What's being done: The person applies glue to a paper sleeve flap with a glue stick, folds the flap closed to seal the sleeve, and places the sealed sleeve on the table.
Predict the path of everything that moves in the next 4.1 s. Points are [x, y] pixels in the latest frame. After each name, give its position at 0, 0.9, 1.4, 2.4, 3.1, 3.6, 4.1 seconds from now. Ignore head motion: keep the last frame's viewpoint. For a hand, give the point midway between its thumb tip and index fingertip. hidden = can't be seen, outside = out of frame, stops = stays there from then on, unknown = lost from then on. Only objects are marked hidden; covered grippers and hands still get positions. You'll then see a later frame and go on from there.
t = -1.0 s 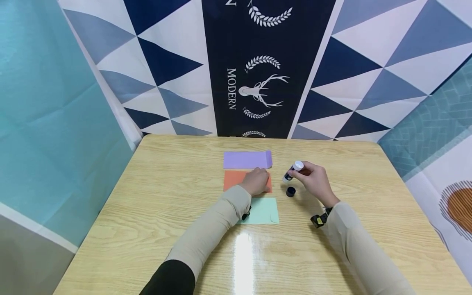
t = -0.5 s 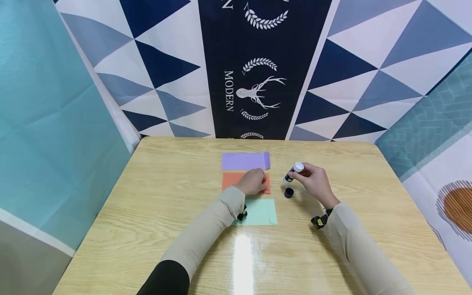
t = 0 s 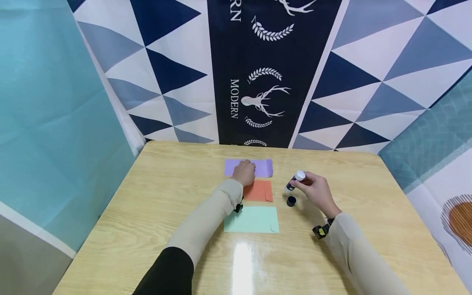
navy and white glue stick: [294, 182] [296, 177] [287, 160] [267, 154] [265, 156] [266, 161] [269, 168]
right hand: [301, 181] [302, 176] [292, 159] [274, 154] [271, 157] [272, 163] [274, 170]

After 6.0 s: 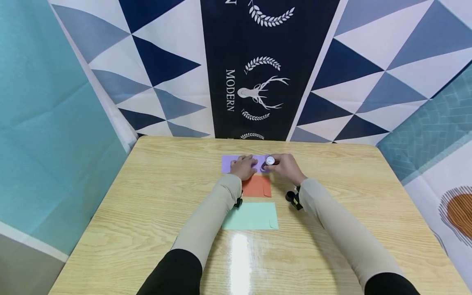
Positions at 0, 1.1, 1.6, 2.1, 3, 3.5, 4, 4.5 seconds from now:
navy and white glue stick: [267, 164] [266, 157] [268, 165] [284, 159] [295, 157] stops
left hand: [265, 165] [265, 164] [265, 165] [264, 168] [275, 163] [270, 160] [271, 163] [271, 167]
right hand: [272, 165] [271, 159] [274, 167] [290, 159] [301, 155] stops

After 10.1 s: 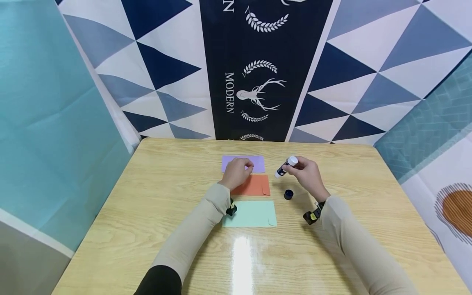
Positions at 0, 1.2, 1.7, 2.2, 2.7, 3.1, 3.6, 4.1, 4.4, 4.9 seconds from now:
navy and white glue stick: [286, 167] [274, 188] [273, 192] [273, 191] [271, 192] [271, 194] [270, 196] [271, 197] [271, 196] [269, 194]
left hand: [261, 167] [272, 192] [277, 200] [277, 199] [275, 199] [274, 199] [274, 197] [277, 197] stops
right hand: [291, 164] [279, 188] [278, 191] [279, 189] [282, 190] [285, 193] [285, 201] [281, 205] stops

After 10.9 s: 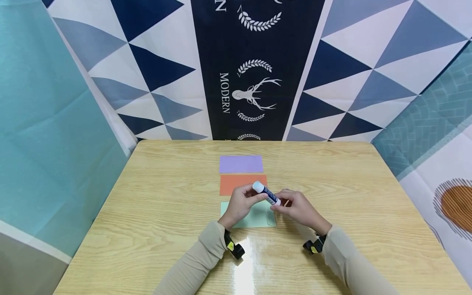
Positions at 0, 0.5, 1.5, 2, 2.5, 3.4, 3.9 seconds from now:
navy and white glue stick: [267, 193] [267, 193] [270, 191] [277, 190] [289, 192] [307, 202] [308, 202]
left hand: [274, 192] [274, 192] [277, 194] [275, 191] [276, 190] [297, 192] [300, 196]
right hand: [278, 204] [275, 198] [277, 195] [284, 193] [295, 194] [314, 203] [315, 204]

